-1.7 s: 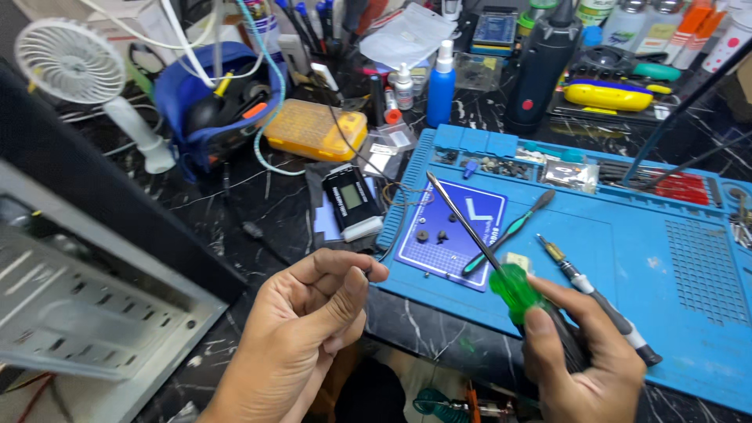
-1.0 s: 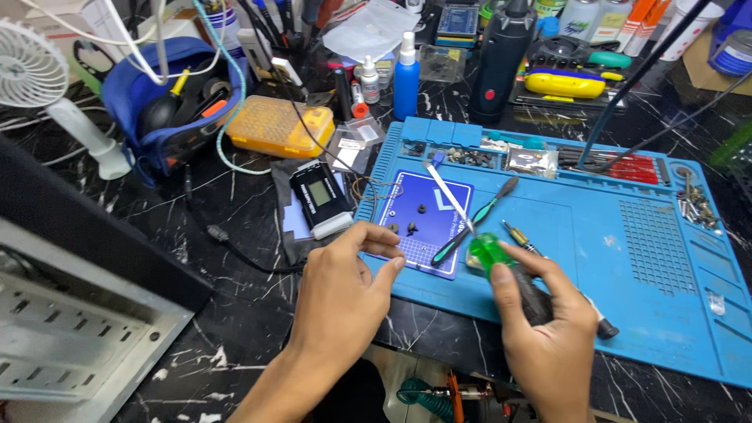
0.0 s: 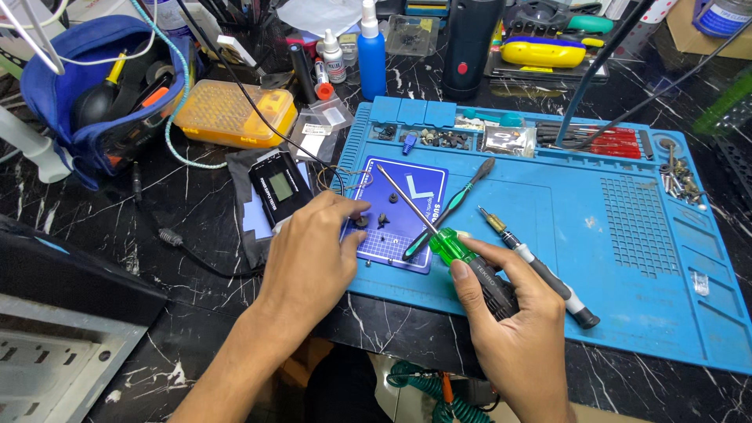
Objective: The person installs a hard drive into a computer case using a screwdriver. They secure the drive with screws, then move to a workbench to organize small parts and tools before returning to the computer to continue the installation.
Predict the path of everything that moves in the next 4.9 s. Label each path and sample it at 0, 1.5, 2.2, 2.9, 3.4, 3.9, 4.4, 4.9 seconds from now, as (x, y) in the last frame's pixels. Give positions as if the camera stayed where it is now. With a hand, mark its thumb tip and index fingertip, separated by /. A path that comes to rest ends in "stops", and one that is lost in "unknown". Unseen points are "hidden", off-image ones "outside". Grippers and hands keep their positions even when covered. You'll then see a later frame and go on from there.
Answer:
green and black handled screwdriver: (447, 246) (451, 246) (455, 245) (459, 243) (477, 236) (470, 242) (229, 379) (154, 410)
left hand: (362, 235)/(365, 204) (388, 251)/(387, 223) (391, 222)/(383, 194) (417, 235)/(388, 192) (413, 259)/(383, 213) (329, 358)/(313, 335) outside outside
right hand: (458, 265)/(459, 240) (459, 266)/(459, 239) (465, 266)/(464, 242) (470, 263)/(469, 240) (489, 246)/(495, 228) (489, 260)/(485, 227) (252, 397)/(242, 361) outside/(170, 387)

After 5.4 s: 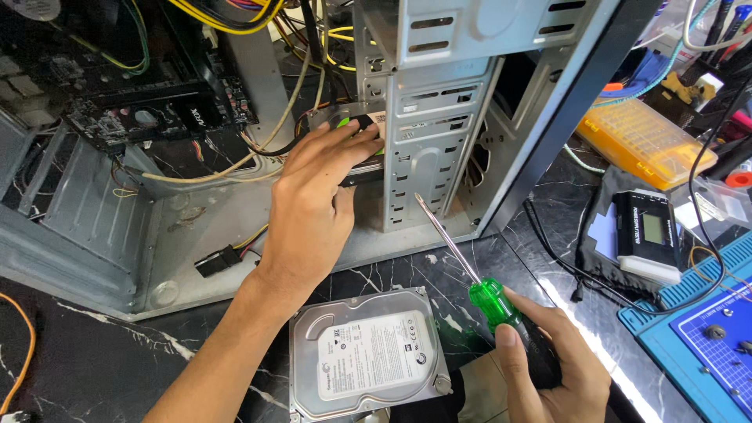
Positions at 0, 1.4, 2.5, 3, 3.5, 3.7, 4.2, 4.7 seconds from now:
green and black handled screwdriver: (491, 301) outside outside outside outside outside outside (559, 402)
hard drive with green label: (348, 139) hidden hidden hidden hidden (331, 145) stops
small silver screw: hidden hidden hidden outside outside (730, 322) (581, 266) (500, 229)
left hand: (330, 191)/(378, 145) outside (733, 319)/(721, 309) outside outside (732, 333)/(729, 318) (576, 282)/(589, 270) (453, 253)/(457, 223)
right hand: (505, 326)/(504, 296) outside outside outside outside outside outside outside/(563, 392)

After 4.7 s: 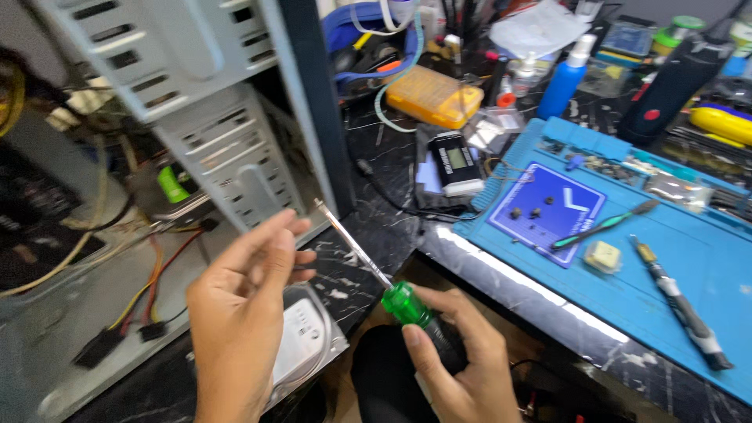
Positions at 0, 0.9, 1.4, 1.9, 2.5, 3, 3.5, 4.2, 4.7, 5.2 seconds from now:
green and black handled screwdriver: (403, 303) (315, 272) (309, 272) (307, 273) (310, 265) (292, 271) (305, 261) (303, 268) stops
small silver screw: (317, 202) (229, 208) (222, 204) (220, 205) (227, 200) (218, 205) (207, 205) (215, 205) (202, 207) (210, 203)
left hand: (283, 234)/(288, 211) (211, 206)/(221, 191) (207, 214)/(226, 185) (210, 209)/(227, 186) (191, 244)/(171, 169) (254, 225)/(301, 196) (277, 212)/(298, 221) (272, 216)/(291, 230) (272, 218)/(282, 228) (264, 219)/(281, 224)
right hand: (408, 329)/(406, 296) (316, 300)/(322, 258) (311, 298)/(317, 257) (309, 298)/(316, 260) (313, 306)/(332, 274) (312, 261)/(302, 334) (330, 331)/(318, 296) (313, 326)/(328, 272) (302, 331)/(307, 291) (290, 341)/(333, 258)

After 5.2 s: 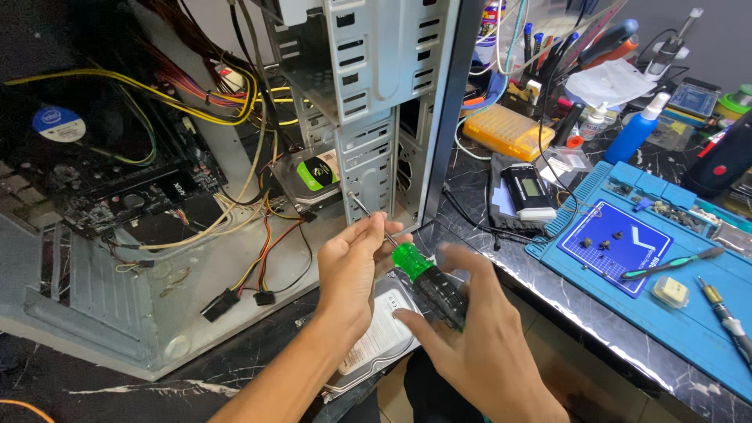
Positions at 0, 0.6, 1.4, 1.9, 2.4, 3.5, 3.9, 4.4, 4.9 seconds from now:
green and black handled screwdriver: (410, 260) (409, 258) (405, 257) (402, 258) (402, 260) (449, 286) (459, 297) (626, 341) (706, 385)
left hand: (381, 214)/(391, 221) (384, 204)/(389, 219) (313, 176)/(300, 177) (323, 175)/(321, 163) (323, 175)/(321, 164) (319, 171)/(313, 164) (316, 184)/(308, 190) (599, 297)/(552, 263) (711, 358)/(706, 332)
right hand: (403, 318)/(445, 252) (418, 307)/(426, 280) (398, 286)/(413, 249) (409, 260)/(426, 315) (414, 253)/(411, 293) (456, 291)/(462, 332) (468, 304)/(459, 338) (634, 365)/(602, 362) (693, 400)/(667, 386)

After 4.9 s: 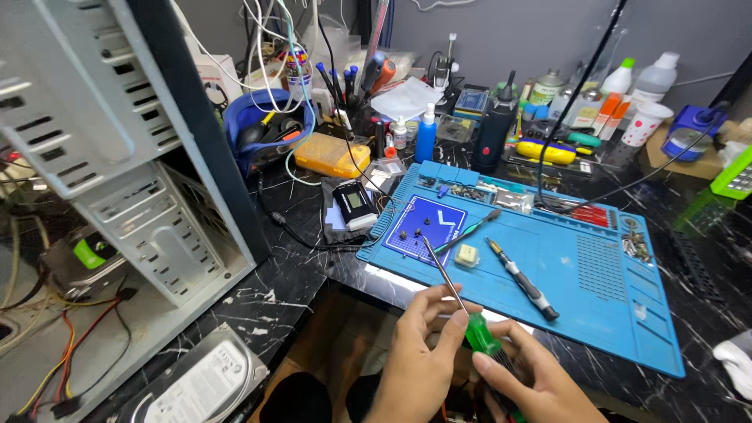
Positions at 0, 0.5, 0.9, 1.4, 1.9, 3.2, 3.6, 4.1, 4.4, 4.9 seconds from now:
green and black handled screwdriver: (477, 331) (418, 338) (471, 280) (503, 264) (522, 259) (519, 264) (593, 313) (715, 306) (712, 308) (707, 315)
left hand: (463, 311)/(464, 290) (401, 321)/(402, 315) (404, 289)/(404, 283) (431, 221)/(432, 212) (465, 204)/(465, 195) (456, 197)/(471, 181) (512, 223)/(523, 218) (631, 275)/(652, 246) (643, 272)/(638, 243) (645, 267)/(646, 251)
right hand: (477, 347)/(466, 341) (417, 348)/(418, 338) (465, 299)/(481, 273) (495, 278)/(515, 260) (511, 268)/(537, 256) (506, 274)/(530, 260) (573, 327)/(616, 316) (694, 315)/(728, 310) (693, 316)/(730, 312) (686, 319)/(724, 319)

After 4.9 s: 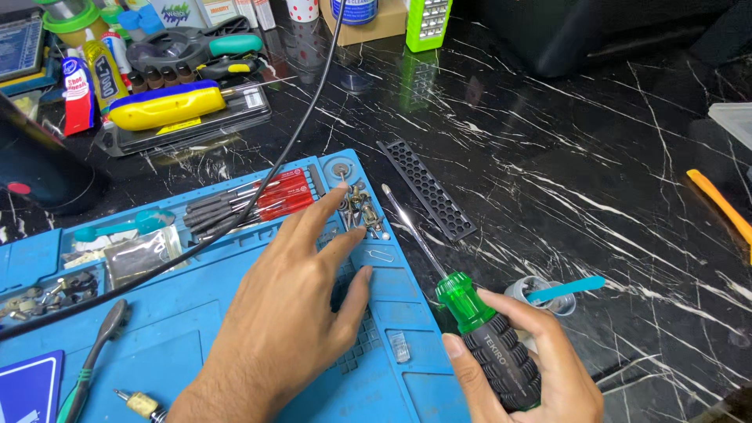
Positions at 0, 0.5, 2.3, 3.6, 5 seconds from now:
green and black handled screwdriver: (464, 301) (466, 302) hidden outside outside
left hand: (369, 273)/(363, 232) (375, 274)/(330, 200) outside outside outside

